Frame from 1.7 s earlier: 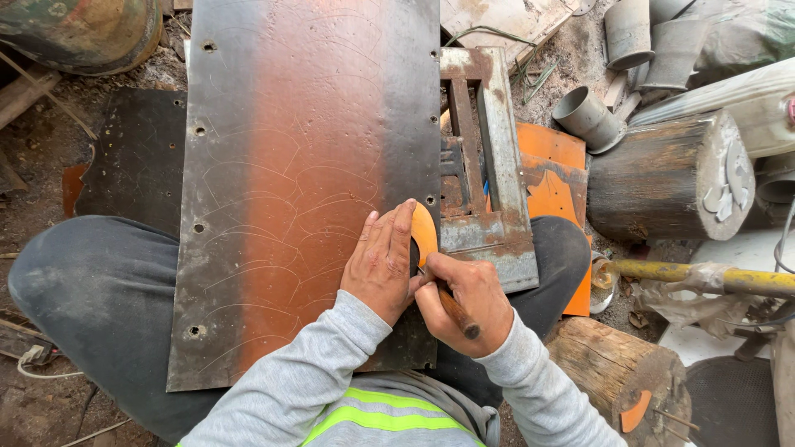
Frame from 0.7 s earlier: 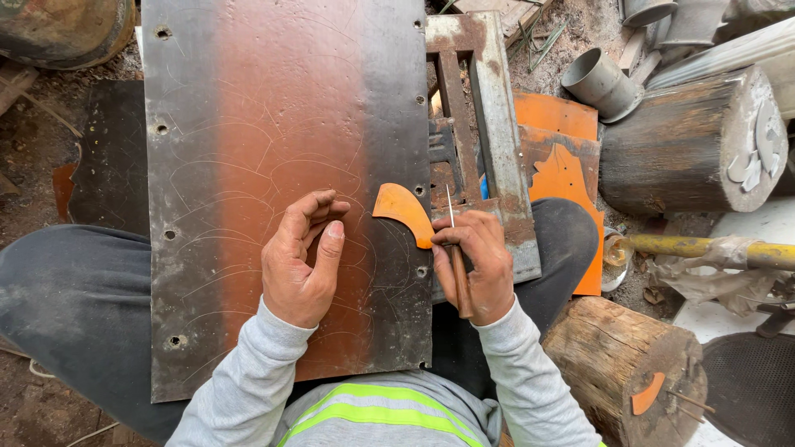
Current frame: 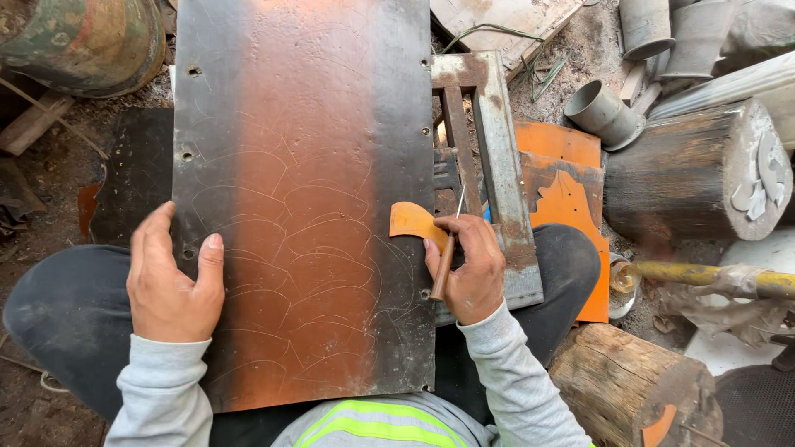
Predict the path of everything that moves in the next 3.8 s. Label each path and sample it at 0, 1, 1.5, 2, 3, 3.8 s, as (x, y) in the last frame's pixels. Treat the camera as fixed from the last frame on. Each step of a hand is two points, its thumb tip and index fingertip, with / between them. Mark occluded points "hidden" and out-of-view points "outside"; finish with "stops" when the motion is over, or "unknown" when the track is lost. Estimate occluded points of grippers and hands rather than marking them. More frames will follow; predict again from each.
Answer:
small curved orange template: (419, 222) (509, 193) (499, 189) (500, 191) (378, 222) (406, 229)
wooden-handled metal scriber: (448, 250) (537, 231) (530, 227) (531, 229) (497, 248) (445, 260)
large black sheet with orange stripe: (304, 180) (310, 178) (310, 192) (310, 205) (312, 224) (312, 224)
left hand: (213, 240)/(170, 211) (352, 63)/(341, 34) unknown
right hand: (429, 242)/(443, 222) (522, 210)/(517, 203) (514, 205)/(509, 200) (515, 207)/(509, 203) (477, 213)/(464, 211) (420, 258)/(421, 233)

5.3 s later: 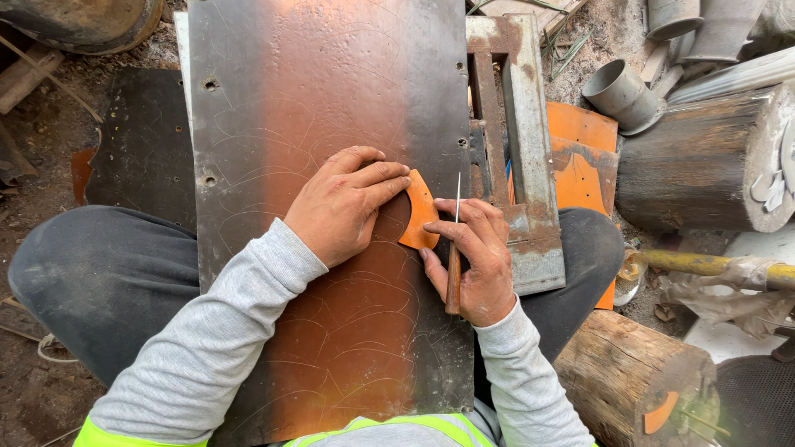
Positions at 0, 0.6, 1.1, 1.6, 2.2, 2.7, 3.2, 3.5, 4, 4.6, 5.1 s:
small curved orange template: (421, 209) (423, 208) (423, 207) (425, 207) (425, 209) (428, 190) stops
wooden-handled metal scriber: (455, 251) (455, 250) (453, 250) (452, 253) (492, 246) (469, 236) (467, 232) stops
left hand: (375, 199)/(405, 175) (376, 196)/(402, 174) (373, 192)/(405, 171) (376, 194)/(408, 170) (372, 190)/(406, 172) (376, 188)/(404, 157) (372, 186)/(401, 157) (374, 187)/(401, 159) (372, 172)/(396, 146) (356, 160)/(384, 143) (368, 182)/(404, 160)
right hand: (425, 254)/(430, 226) (425, 253)/(430, 227) (424, 251)/(431, 227) (425, 254)/(429, 236) (468, 239)/(460, 222) (439, 233)/(442, 213) (439, 228)/(439, 208) stops

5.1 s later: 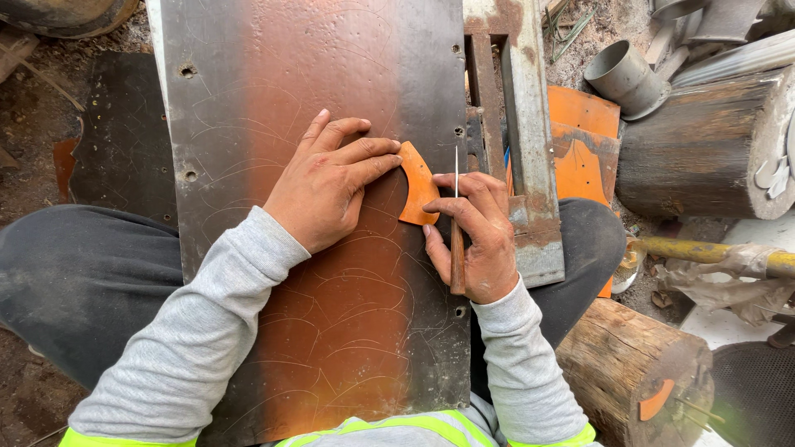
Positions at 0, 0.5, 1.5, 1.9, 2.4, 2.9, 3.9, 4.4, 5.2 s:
wooden-handled metal scriber: (457, 230) (467, 226) (480, 223) (465, 226) (464, 225) (464, 226) (464, 228) (463, 230) (457, 206)
left hand: (359, 177)/(398, 153) (361, 176)/(399, 153) (360, 178)/(398, 154) (361, 179)/(398, 155) (358, 175)/(395, 146) (359, 174)/(393, 149) (359, 174)/(393, 149) (412, 216)/(395, 157) (405, 211)/(387, 154)
right hand: (433, 228)/(430, 208) (440, 223)/(439, 203) (454, 217)/(446, 200) (430, 229)/(437, 205) (430, 229)/(436, 207) (431, 229)/(436, 207) (429, 230)/(436, 209) (432, 231)/(437, 212) (422, 200)/(437, 180)

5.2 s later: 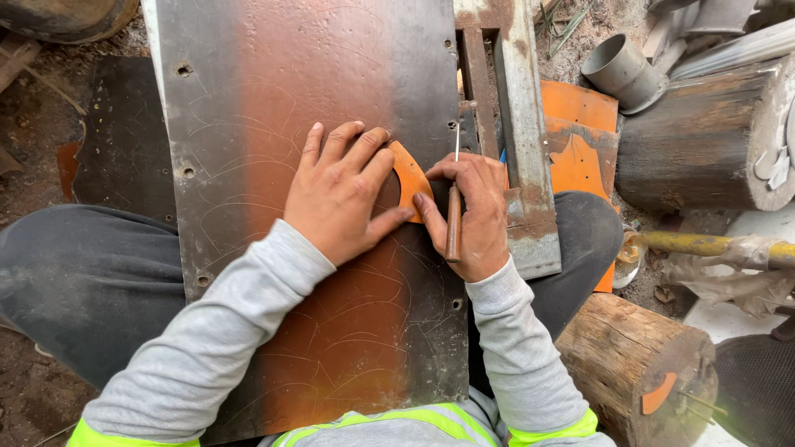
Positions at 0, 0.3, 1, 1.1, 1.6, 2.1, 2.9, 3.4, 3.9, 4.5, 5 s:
small curved orange template: (412, 180) (415, 181) (420, 189) (420, 187) (420, 189) (420, 188) (416, 199) (419, 188) stops
wooden-handled metal scriber: (455, 201) (452, 201) (482, 155) (479, 167) (474, 165) (487, 205) (497, 189) (504, 191) (469, 172) (475, 180) (483, 268)
large black sheet with orange stripe: (319, 184) (319, 184) (319, 184) (319, 184) (319, 184) (319, 184) (330, 184) (333, 169) (326, 172) (322, 174) (317, 189)
left hand: (403, 207)/(385, 150) (401, 212)/(402, 170) (412, 229)/(408, 201) (413, 229)/(407, 204) (418, 231)/(409, 204) (418, 227)/(409, 200) (414, 237)/(408, 199) (417, 229)/(409, 191) (415, 229)/(406, 192) stops
right hand: (420, 195)/(434, 175) (421, 198)/(437, 175) (437, 143)/(432, 137) (437, 148)/(430, 141) (432, 151)/(421, 150) (453, 179)/(438, 182) (463, 159)/(458, 150) (471, 157)/(464, 149) (435, 156)/(430, 152) (436, 166)/(433, 167) (456, 232)/(449, 229)

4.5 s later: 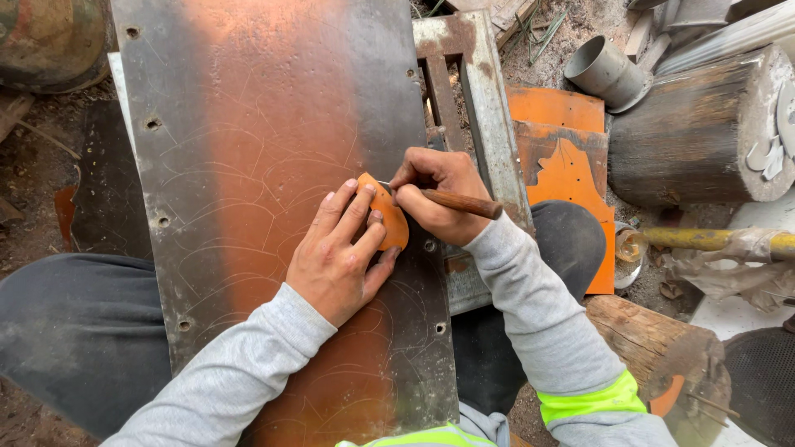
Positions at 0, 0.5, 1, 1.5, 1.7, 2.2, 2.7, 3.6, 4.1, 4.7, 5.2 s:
small curved orange template: (388, 212) (388, 213) (387, 212) (385, 213) (388, 215) (388, 214) (388, 215) (367, 187) stops
wooden-handled metal scriber: (446, 199) (460, 287) (444, 320) (452, 320) (439, 313) (436, 310) (462, 304) (358, 104) (336, 111) (366, 94) (468, 104)
large black sheet with orange stripe: (292, 207) (290, 226) stops
left hand: (389, 251)/(376, 218) (391, 249)/(375, 220) (391, 250)/(375, 222) (386, 248)/(377, 223) (376, 241)/(375, 222) (383, 244)/(376, 222) (383, 244)/(374, 224) (399, 250)/(388, 217) (402, 251)/(391, 219) (400, 244)/(386, 214) (383, 234)/(385, 200)
right hand: (405, 188)/(403, 189) (431, 252)/(424, 250) (421, 278)/(415, 276) (418, 283)/(412, 278) (409, 284)/(403, 276) (395, 276)/(390, 267) (420, 270)/(421, 268) (354, 161)/(363, 156) (342, 166)/(357, 158) (357, 149)/(365, 145) (417, 149)/(422, 140)

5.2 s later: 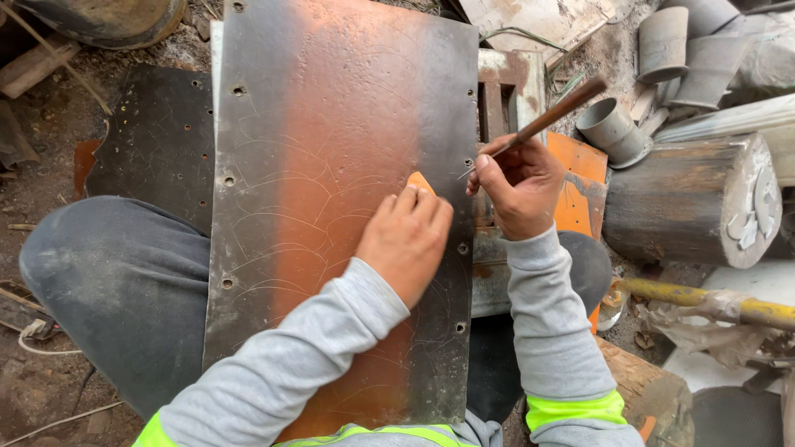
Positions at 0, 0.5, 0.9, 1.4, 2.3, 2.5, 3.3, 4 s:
small curved orange template: (422, 189) (431, 212) (423, 198) (423, 200) (427, 216) (426, 217) (432, 219) (434, 216)
wooden-handled metal scriber: (534, 127) (476, 259) (453, 255) (440, 262) (492, 212) (478, 213) (488, 273) (507, 282)
left hand: (429, 230)/(437, 199) (417, 241)/(421, 148) (412, 240)/(414, 147) (410, 235)/(413, 153) (416, 248)/(419, 161) (416, 252)/(419, 163) (413, 228)/(423, 170) (413, 231)/(426, 174)
right hand: (479, 158)/(483, 151) (446, 226)/(446, 215) (422, 221)/(425, 207) (417, 230)/(422, 220) (447, 209)/(442, 205) (438, 218)/(435, 210) (455, 260)/(446, 256) (471, 266)/(465, 263)

